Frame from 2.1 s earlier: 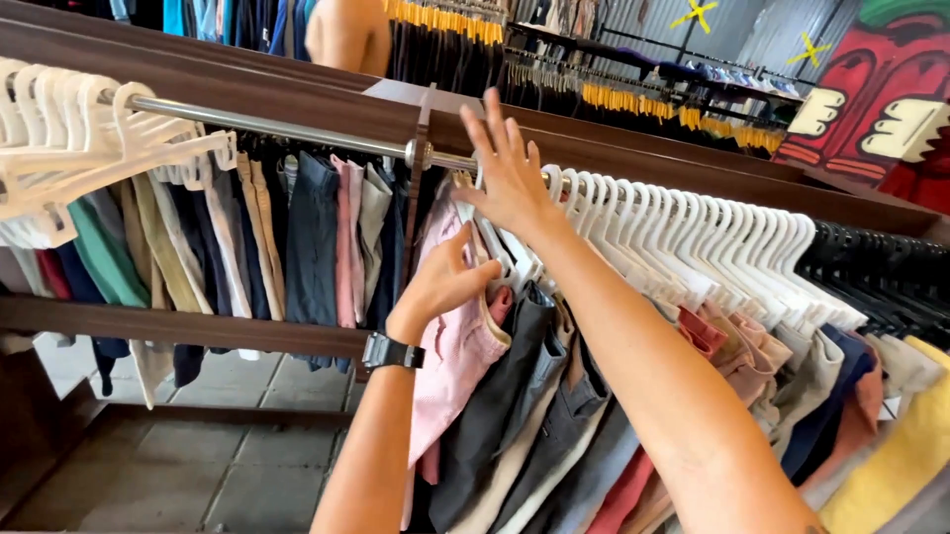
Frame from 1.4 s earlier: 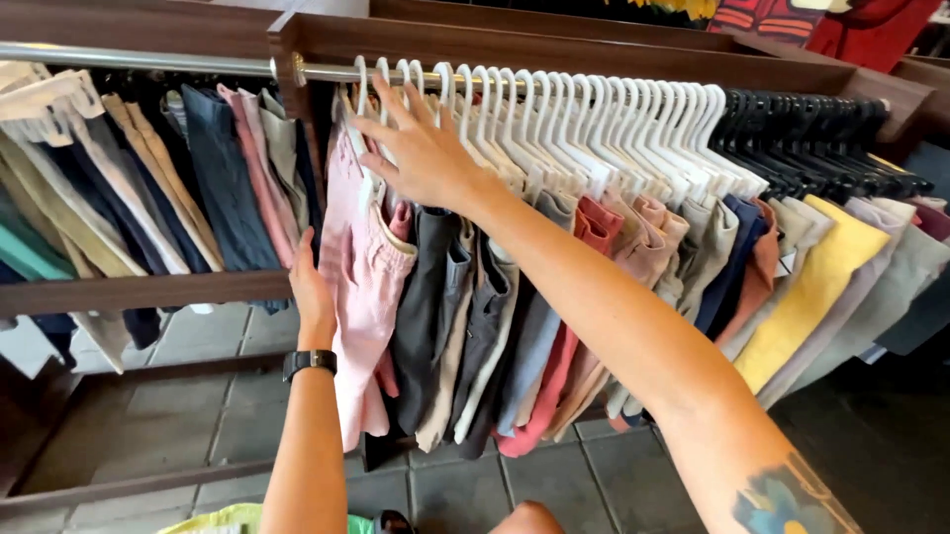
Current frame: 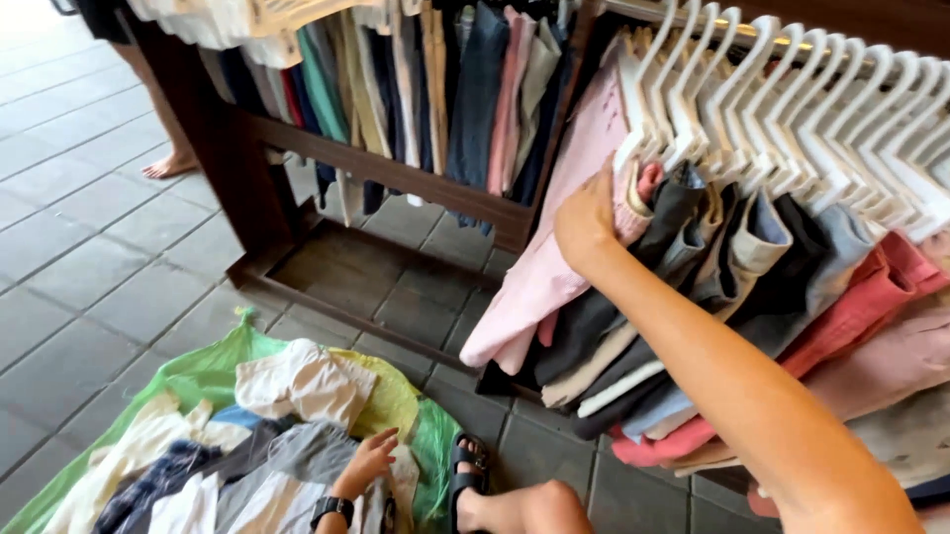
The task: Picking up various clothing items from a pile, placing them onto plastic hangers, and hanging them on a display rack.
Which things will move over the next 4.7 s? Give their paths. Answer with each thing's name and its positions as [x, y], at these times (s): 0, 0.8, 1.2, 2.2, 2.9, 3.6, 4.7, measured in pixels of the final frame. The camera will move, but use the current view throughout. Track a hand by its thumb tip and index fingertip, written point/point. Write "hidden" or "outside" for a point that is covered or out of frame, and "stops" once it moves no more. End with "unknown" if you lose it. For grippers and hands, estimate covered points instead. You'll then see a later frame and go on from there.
white shorts: [245, 507] outside outside outside outside outside outside
pink shorts on a white hanger: [557, 237] [504, 324] stops
left hand: [399, 436]/[403, 426] outside outside outside outside outside outside
right hand: [568, 218]/[578, 207] outside outside [194, 533]/outside outside outside outside

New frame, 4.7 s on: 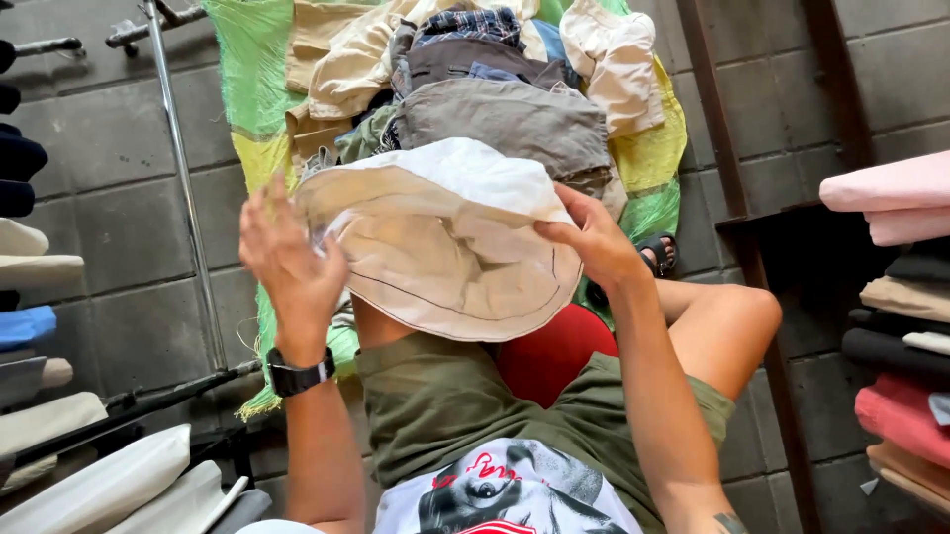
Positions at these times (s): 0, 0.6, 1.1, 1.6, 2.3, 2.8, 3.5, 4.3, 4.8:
white shorts: [442, 237] [444, 243] [543, 216] [510, 343] [517, 327] [517, 333] [566, 336] [560, 254] [588, 321]
left hand: [328, 241]/[277, 171] [476, 187]/[520, 141] [445, 265]/[467, 240] [425, 404]/[458, 391] [519, 367]/[503, 379] [515, 378]/[514, 377] [382, 250]/[389, 234] [419, 202]/[387, 182] [542, 252]/[552, 242]
right hand: [529, 222]/[523, 182] [561, 222]/[556, 222] [602, 250]/[602, 240] [534, 454]/[529, 422] [536, 429]/[532, 401] [535, 446]/[537, 404] [763, 389]/[742, 346] [798, 243]/[775, 250] [610, 441]/[616, 434]

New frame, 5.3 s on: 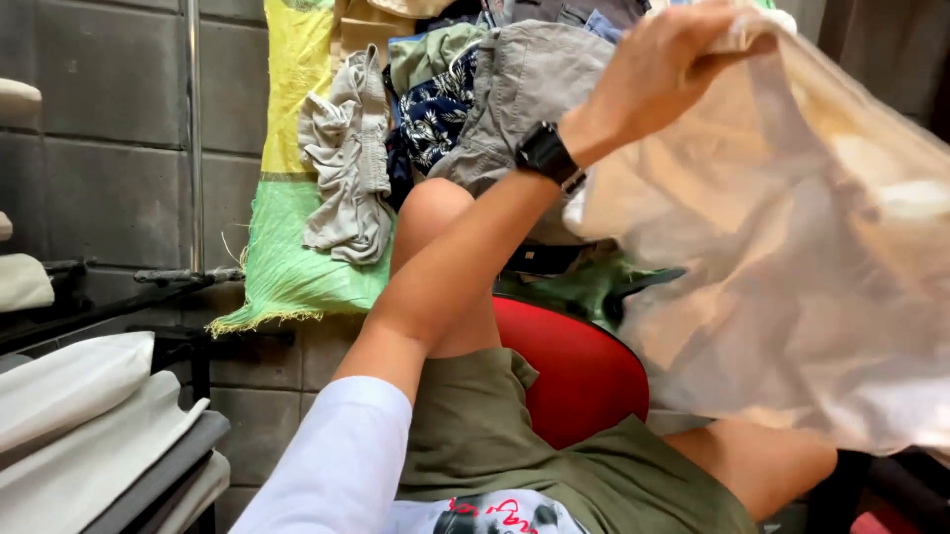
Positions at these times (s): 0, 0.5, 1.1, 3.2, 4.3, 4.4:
white shorts: [772, 252] [869, 102] [605, 88] [640, 137] [697, 166] [702, 165]
left hand: [748, 66]/[744, 61] [534, 80]/[546, 82] [508, 91]/[506, 76] [626, 22]/[621, 21] [689, 73]/[680, 84] [696, 72]/[683, 96]

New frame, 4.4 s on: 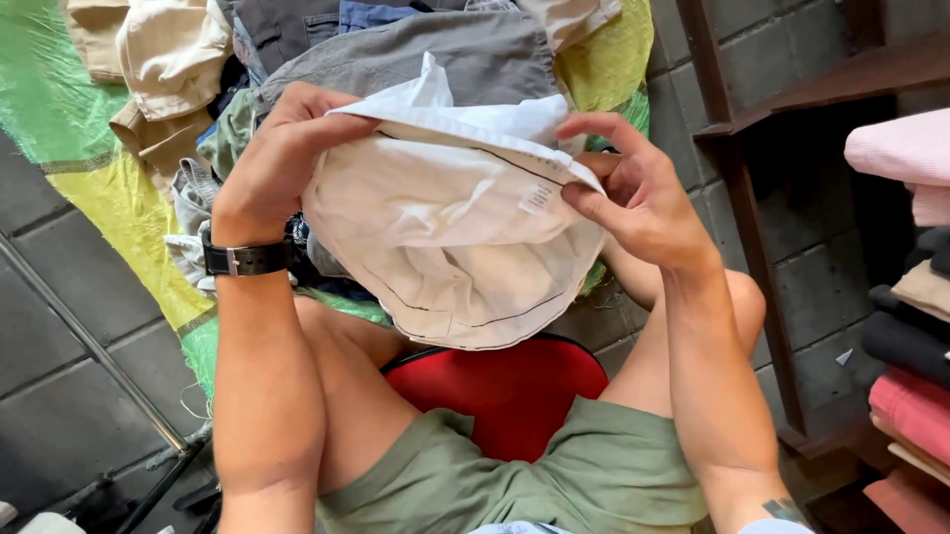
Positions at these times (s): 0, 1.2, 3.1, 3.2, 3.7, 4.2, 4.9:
white shorts: [457, 211] [317, 153] hidden hidden hidden [438, 75] [383, 143]
left hand: [380, 120]/[393, 145] outside unknown
right hand: [563, 186]/[556, 137] outside/[852, 63] unknown

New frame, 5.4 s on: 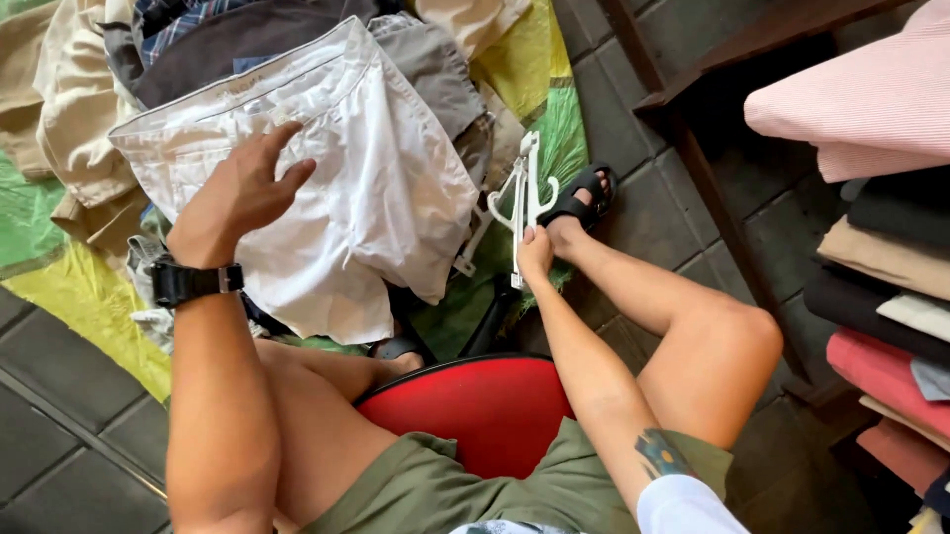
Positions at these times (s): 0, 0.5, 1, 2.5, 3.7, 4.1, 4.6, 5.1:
white shorts: [319, 178] [319, 178] [319, 178] [272, 263] outside outside outside outside
cream plastic clip hanger: [525, 208] [410, 158] [337, 203] [263, 225] outside outside outside outside
left hand: [308, 166]/[299, 127] [267, 114]/[254, 95] [266, 139]/[295, 147] [142, 266]/[150, 267] outside outside outside outside
right hand: [529, 226]/[527, 233] [435, 186]/[446, 220] [285, 128]/[274, 120] [257, 215]/[231, 194] outside outside outside outside

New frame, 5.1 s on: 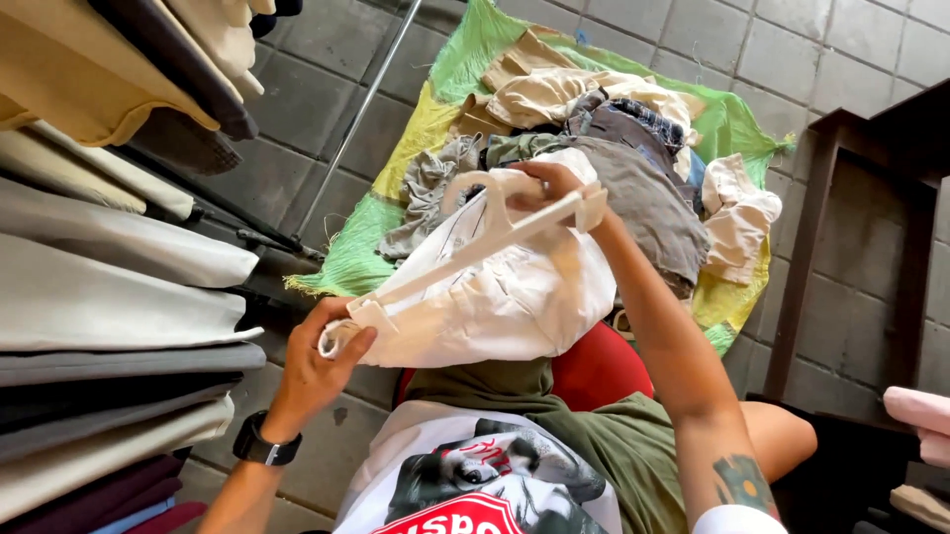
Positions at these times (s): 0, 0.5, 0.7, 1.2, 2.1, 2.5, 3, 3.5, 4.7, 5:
white shorts: [497, 289] [535, 292] [540, 321] [532, 335] [529, 317] [523, 322] [548, 329] [554, 333] [543, 314] [540, 309]
cream plastic clip hanger: [487, 245] [534, 240] [542, 296] [520, 291] [527, 268] [509, 266] [534, 277] [538, 280] [566, 300] [552, 403]
left hand: [374, 330]/[368, 313] [392, 273]/[390, 252] [387, 289]/[392, 268] [404, 279]/[415, 266] [430, 252]/[436, 226] [631, 296]/[625, 253] [649, 304]/[647, 305] [650, 316]/[650, 318] [433, 265]/[425, 277] [421, 304]/[428, 301]
right hand: [507, 204]/[499, 166] [711, 344]/[710, 305] [728, 441]/[765, 476] [668, 395]/[672, 397] [625, 351]/[627, 323] [604, 345]/[614, 346] [635, 349]/[634, 349] [654, 331]/[650, 337] [665, 348]/[662, 356] [700, 434]/[648, 431]

